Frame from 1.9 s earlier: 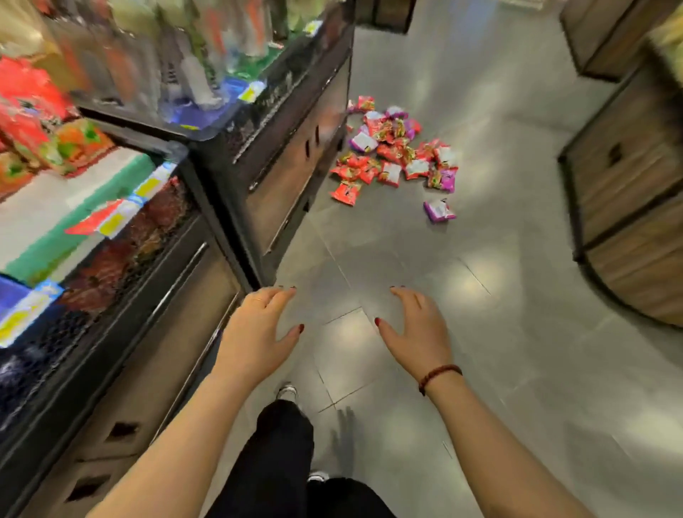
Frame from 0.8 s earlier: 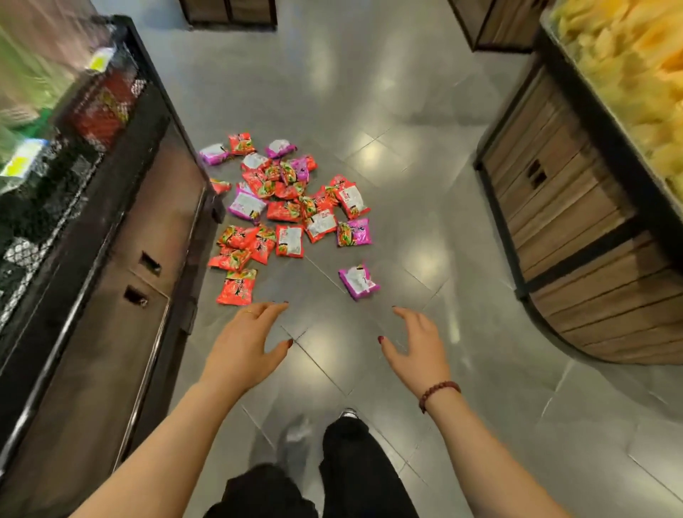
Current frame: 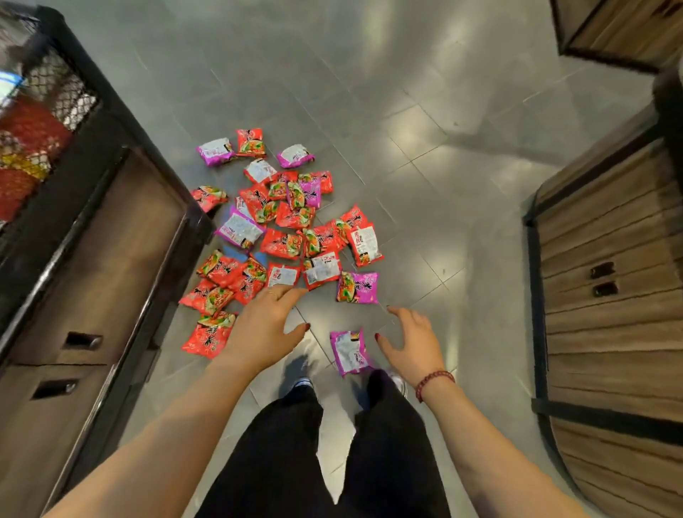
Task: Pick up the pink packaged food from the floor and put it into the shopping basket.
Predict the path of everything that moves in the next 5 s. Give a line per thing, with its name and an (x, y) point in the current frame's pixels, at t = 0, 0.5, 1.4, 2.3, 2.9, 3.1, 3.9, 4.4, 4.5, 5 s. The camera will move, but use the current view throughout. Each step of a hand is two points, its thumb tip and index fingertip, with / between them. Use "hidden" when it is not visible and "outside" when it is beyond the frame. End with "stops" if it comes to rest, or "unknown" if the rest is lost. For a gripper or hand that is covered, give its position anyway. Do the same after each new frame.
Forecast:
pink noodle packet: (350, 351) (350, 351) (347, 352) (325, 328) (296, 344) (273, 346) outside outside outside hidden
pink noodle packet: (357, 287) (357, 287) (357, 287) (351, 292) (340, 290) (322, 283) outside outside outside hidden
left hand: (304, 328)/(301, 292) (325, 298)/(305, 289) (338, 346)/(323, 344) (326, 323)/(320, 321) (296, 335)/(286, 336) (270, 341)/(260, 339) outside unknown
right hand: (377, 333)/(388, 306) (368, 288)/(364, 282) (348, 343)/(353, 335) (350, 299)/(357, 281) (334, 290)/(340, 281) (318, 285)/(318, 272) outside outside outside unknown

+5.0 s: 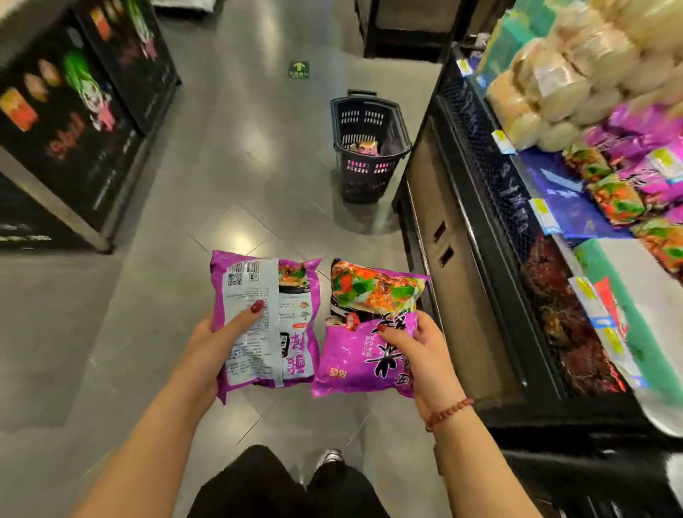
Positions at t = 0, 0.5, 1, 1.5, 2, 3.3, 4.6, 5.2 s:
pink noodle packet: (266, 323) (292, 154) (316, 75) (331, 49) (331, 58) (341, 110) (369, 143) (370, 144)
pink noodle packet: (370, 329) (362, 172) (371, 96) (378, 49) (375, 56) hidden (349, 145) (349, 145)
left hand: (264, 314)/(262, 300) (296, 135)/(288, 149) (320, 52)/(311, 79) (331, 42)/(327, 46) (332, 50)/(327, 58) (342, 102)/(336, 109) (337, 122)/(332, 110) (362, 90)/(370, 84)
right hand: (376, 332)/(387, 315) (367, 177)/(375, 175) (375, 99)/(380, 101) (381, 52)/(384, 55) (375, 58)/(383, 64) (347, 106)/(344, 113) (360, 146)/(363, 139) (377, 95)/(387, 94)

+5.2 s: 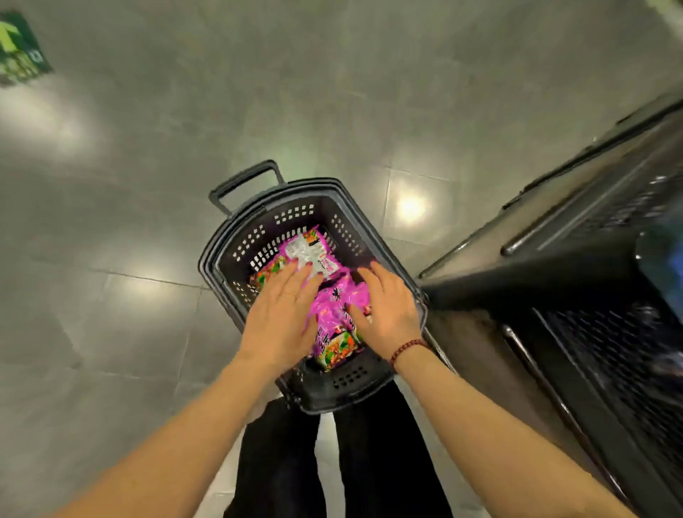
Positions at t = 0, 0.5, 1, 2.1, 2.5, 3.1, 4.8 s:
left hand: (308, 323)/(313, 280) outside/(519, 481) outside outside unknown
right hand: (351, 306)/(363, 274) outside outside unknown

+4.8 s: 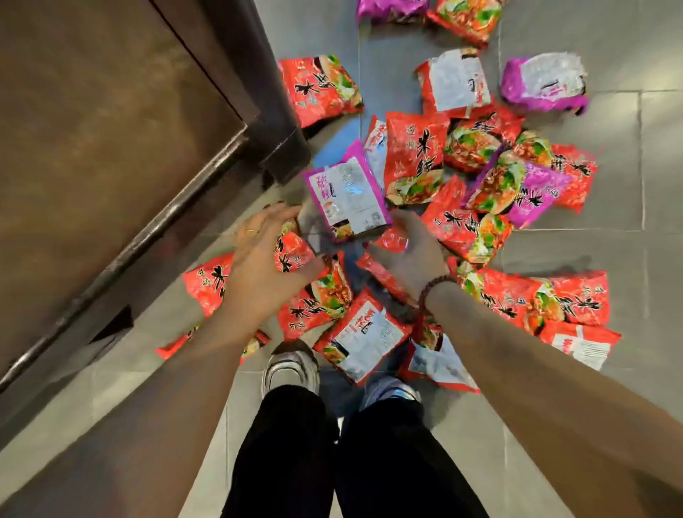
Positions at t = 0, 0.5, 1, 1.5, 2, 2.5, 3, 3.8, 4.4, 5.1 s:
pink noodle packet: (348, 197) (341, 196) (354, 209) (354, 208) (346, 256) hidden hidden hidden hidden hidden
pink noodle packet: (516, 187) (516, 187) (516, 187) (508, 173) (525, 238) hidden hidden hidden hidden hidden
left hand: (317, 260)/(300, 214) (318, 249)/(304, 228) (358, 230)/(355, 215) (371, 219)/(351, 209) (363, 278)/(339, 259) unknown
right hand: (365, 241)/(388, 211) (353, 216)/(360, 215) (383, 230)/(388, 231) (484, 202)/(521, 165) (535, 213)/(554, 214) unknown

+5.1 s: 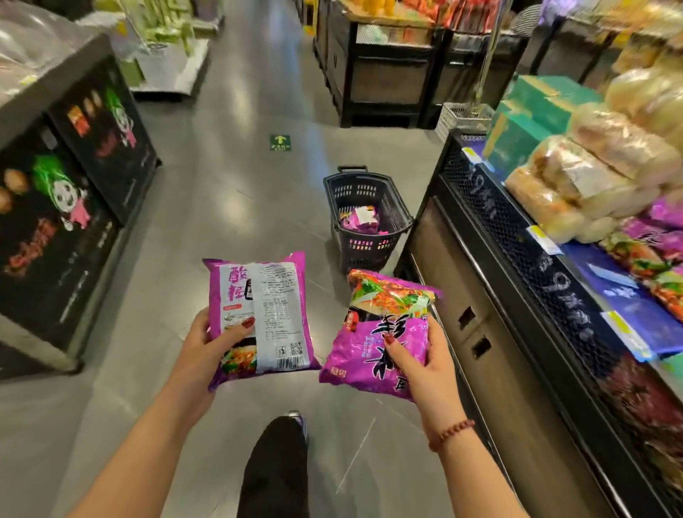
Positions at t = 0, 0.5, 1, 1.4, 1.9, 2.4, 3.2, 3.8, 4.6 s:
pink noodle packet: (259, 318) (292, 168) (316, 124) (326, 116) (340, 156) (351, 198) (347, 213) (359, 181) hidden
pink noodle packet: (381, 334) (362, 185) (373, 140) (373, 127) (377, 164) (372, 197) (369, 208) (371, 181) hidden
left hand: (262, 326)/(240, 305) (287, 170)/(268, 141) (312, 125)/(301, 108) (322, 117)/(315, 104) (338, 157)/(331, 149) (350, 199)/(343, 192) (353, 217)/(349, 209) (360, 182)/(363, 174) (418, 130)/(435, 137)
right hand: (383, 340)/(411, 307) (364, 185)/(393, 166) (375, 137)/(394, 126) (374, 128)/(390, 117) (377, 165)/(388, 158) (371, 198)/(377, 190) (364, 212)/(363, 204) (377, 186)/(381, 181) (410, 157)/(426, 168)

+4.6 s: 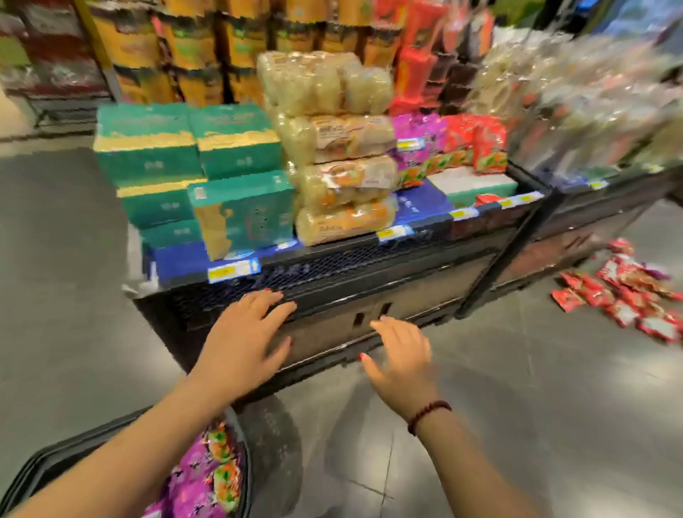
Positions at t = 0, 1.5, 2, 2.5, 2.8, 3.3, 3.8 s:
left hand: (288, 340)/(287, 312) outside outside outside outside outside outside
right hand: (363, 355)/(370, 331) outside outside outside outside outside outside

